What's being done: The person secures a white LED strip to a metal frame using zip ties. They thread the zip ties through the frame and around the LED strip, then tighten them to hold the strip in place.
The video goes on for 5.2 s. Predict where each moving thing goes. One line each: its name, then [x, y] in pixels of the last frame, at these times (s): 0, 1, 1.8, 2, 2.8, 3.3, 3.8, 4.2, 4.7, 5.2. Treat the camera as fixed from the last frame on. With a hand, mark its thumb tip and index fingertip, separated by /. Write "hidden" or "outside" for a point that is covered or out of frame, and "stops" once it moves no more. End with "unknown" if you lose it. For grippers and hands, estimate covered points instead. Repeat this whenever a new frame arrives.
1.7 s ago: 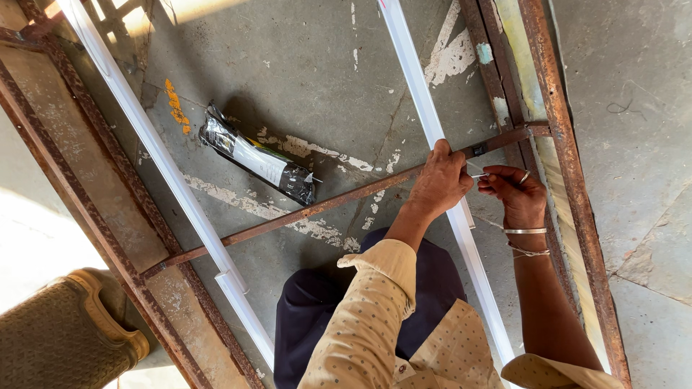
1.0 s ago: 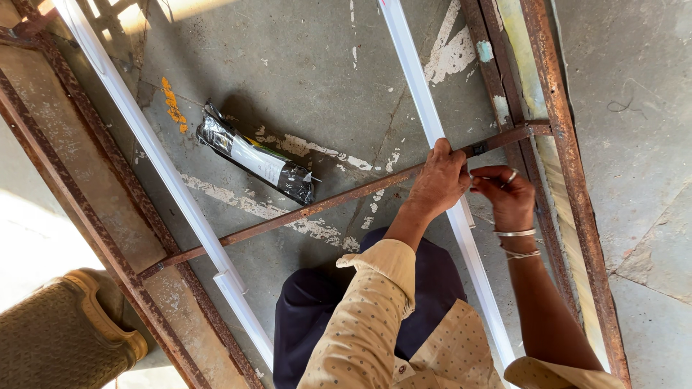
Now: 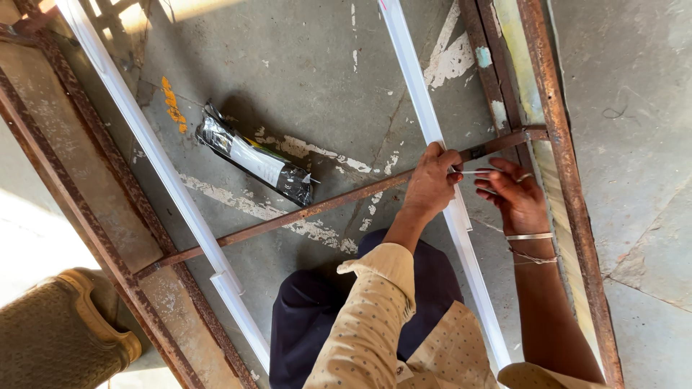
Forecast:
white zip tie: [471, 172] [461, 165] [466, 167] [454, 176] [488, 149] stops
white zip tie: hidden hidden hidden hidden hidden [350, 154] [280, 260] [299, 257] [288, 271] [279, 189]
left hand: [456, 175]/[458, 167] [457, 186]/[451, 146] [458, 187]/[452, 146] [456, 185]/[452, 144] [322, 249]/[320, 246] [288, 274]/[289, 270] [297, 266]/[313, 260] [299, 297]/[299, 293] [280, 301]/[270, 290] [217, 297]/[210, 291]
right hand: [493, 176]/[493, 164] [472, 162]/[470, 165] [485, 174]/[480, 174] [472, 175]/[468, 169] [382, 192]/[382, 188] [352, 159]/[358, 154] [329, 293]/[333, 289] [309, 263]/[302, 240] [294, 243]/[289, 225] [319, 175]/[321, 170]

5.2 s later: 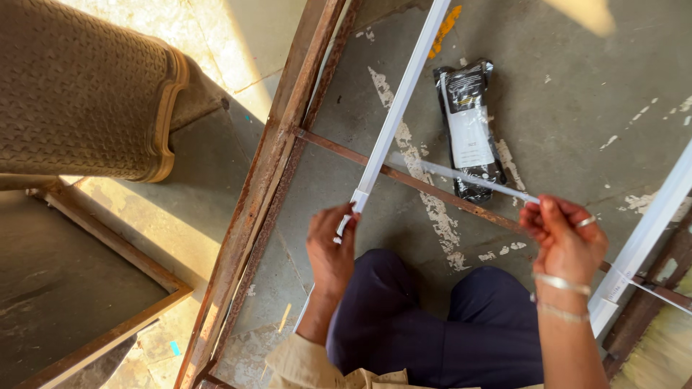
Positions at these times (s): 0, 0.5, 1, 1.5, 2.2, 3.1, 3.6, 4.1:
white zip tie: [476, 180] [356, 175] [357, 167] [394, 165] [394, 163] [393, 166] [401, 166] [388, 170]
left hand: [358, 216]/[354, 205] [336, 190]/[329, 170] [346, 188]/[345, 182] [385, 173]/[383, 170] [387, 178]/[383, 173] [391, 177]/[389, 170] [388, 175]/[390, 170] [375, 183]/[370, 161]
right hand: [542, 205]/[541, 202] [414, 163]/[412, 166] [402, 167]/[403, 165] [407, 171]/[401, 168] [406, 169]/[400, 166] [399, 171]/[413, 156] [416, 171]/[420, 159] [400, 173]/[401, 173]

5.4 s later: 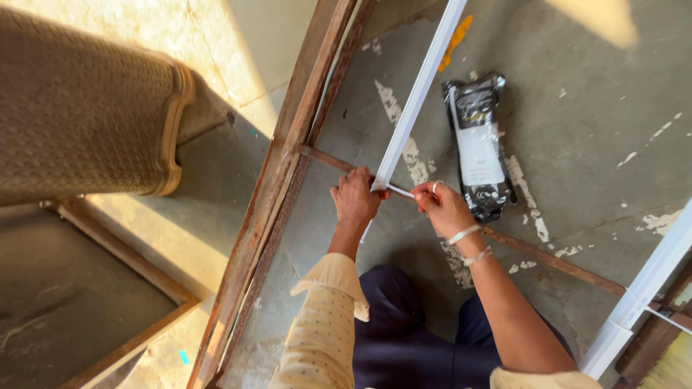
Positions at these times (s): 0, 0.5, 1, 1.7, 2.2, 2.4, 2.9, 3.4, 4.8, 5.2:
white zip tie: hidden hidden hidden hidden hidden hidden hidden hidden [457, 309] [440, 284]
bunch of white zip ties: hidden hidden hidden hidden [509, 215] [530, 221] outside [500, 299] [350, 253] [368, 247]
black plastic zip tie packet: [479, 148] [479, 148] [466, 138] [459, 132] [480, 153] [483, 163] [483, 146] stops
white LED tube light: [365, 232] [365, 232] [365, 232] [365, 232] [365, 232] [365, 232] [365, 232] [365, 232] [279, 388] [287, 371]
left hand: [388, 194]/[371, 183] [417, 226]/[408, 208] [471, 183]/[453, 176] [467, 175]/[465, 175] [488, 214]/[482, 208] [490, 199]/[480, 200] [494, 198]/[483, 188] [515, 278]/[530, 275] [365, 242]/[350, 226] [377, 238]/[361, 220]
right hand: [422, 197]/[419, 196] [489, 197]/[499, 199] [488, 194]/[497, 188] [485, 186]/[483, 184] [507, 218]/[505, 216] [539, 235]/[541, 230] outside [542, 361]/[538, 342] [401, 228]/[404, 227] [387, 211]/[395, 205]

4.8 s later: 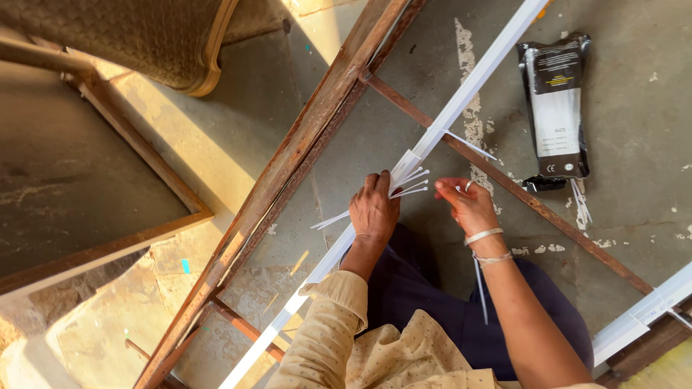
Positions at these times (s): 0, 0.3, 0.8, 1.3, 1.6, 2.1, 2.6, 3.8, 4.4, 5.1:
white zip tie: [478, 276] [463, 250] [473, 246] [462, 241] [454, 238] [449, 241] [450, 240] [419, 178] [371, 152] [406, 190]
bunch of white zip ties: [378, 200] [398, 198] [388, 195] [385, 199] [403, 189] [402, 194] [410, 175] [387, 153] [380, 154] [417, 181]
white LED tube light: [292, 308] [306, 296] [339, 268] [330, 275] [313, 288] [312, 288] [309, 291] [283, 318] [284, 317] [312, 285]
left hand: [396, 193]/[386, 173] [409, 191]/[398, 170] [437, 175]/[431, 175] [426, 171]/[419, 163] [414, 178]/[407, 164] [413, 183]/[404, 167] [411, 176]/[409, 163] [406, 173]/[388, 168] [406, 172]/[389, 161] [401, 177]/[402, 171]
right hand: [440, 184]/[441, 186] [427, 166]/[435, 164] [406, 182]/[413, 176] unknown

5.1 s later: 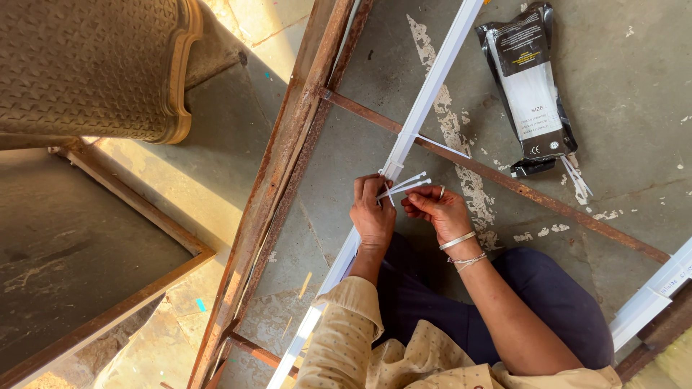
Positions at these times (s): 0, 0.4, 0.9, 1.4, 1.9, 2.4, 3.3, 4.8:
white zip tie: [391, 198] [401, 184] [365, 149] [354, 152] [349, 184] [349, 161] [407, 185] [404, 188]
bunch of white zip ties: [400, 187] [405, 191] [399, 183] [361, 172] [359, 169] [360, 168] [389, 176] [404, 180]
left hand: [384, 186]/[383, 180] [382, 195]/[392, 174] [384, 192]/[390, 178] [378, 181]/[354, 170] [379, 181]/[344, 164] [378, 179]/[348, 166] [375, 192]/[381, 172] [400, 191]/[396, 182]
right hand: [414, 196]/[410, 193] [412, 192]/[405, 189] [421, 177]/[415, 186] [407, 185]/[399, 182] [406, 182]/[398, 182] [396, 184]/[394, 183] [428, 195]/[423, 190] [412, 194]/[410, 188]

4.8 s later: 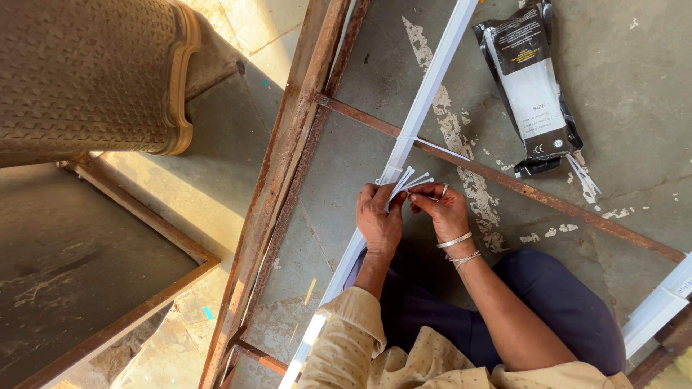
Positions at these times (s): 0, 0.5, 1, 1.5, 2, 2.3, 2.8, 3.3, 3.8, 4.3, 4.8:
bunch of white zip ties: [404, 184] [399, 180] [400, 182] [400, 181] [400, 182] [402, 188] [400, 190] [397, 183] [379, 175] [371, 173] [374, 171]
left hand: [401, 194]/[397, 186] [396, 196]/[390, 189] [396, 197]/[390, 191] [396, 198]/[390, 191] [397, 196]/[390, 190] [404, 198]/[399, 188] [403, 197]/[401, 187] [396, 193]/[391, 182] [390, 197]/[373, 177] stops
right hand: [413, 197]/[412, 192] [429, 199]/[426, 192] [428, 198]/[427, 192] [428, 198]/[426, 192] [417, 203]/[418, 195] [414, 201]/[415, 193] [416, 195]/[431, 185] [422, 199]/[422, 187] [404, 195]/[405, 195] [410, 191]/[405, 191] [414, 193]/[410, 190]

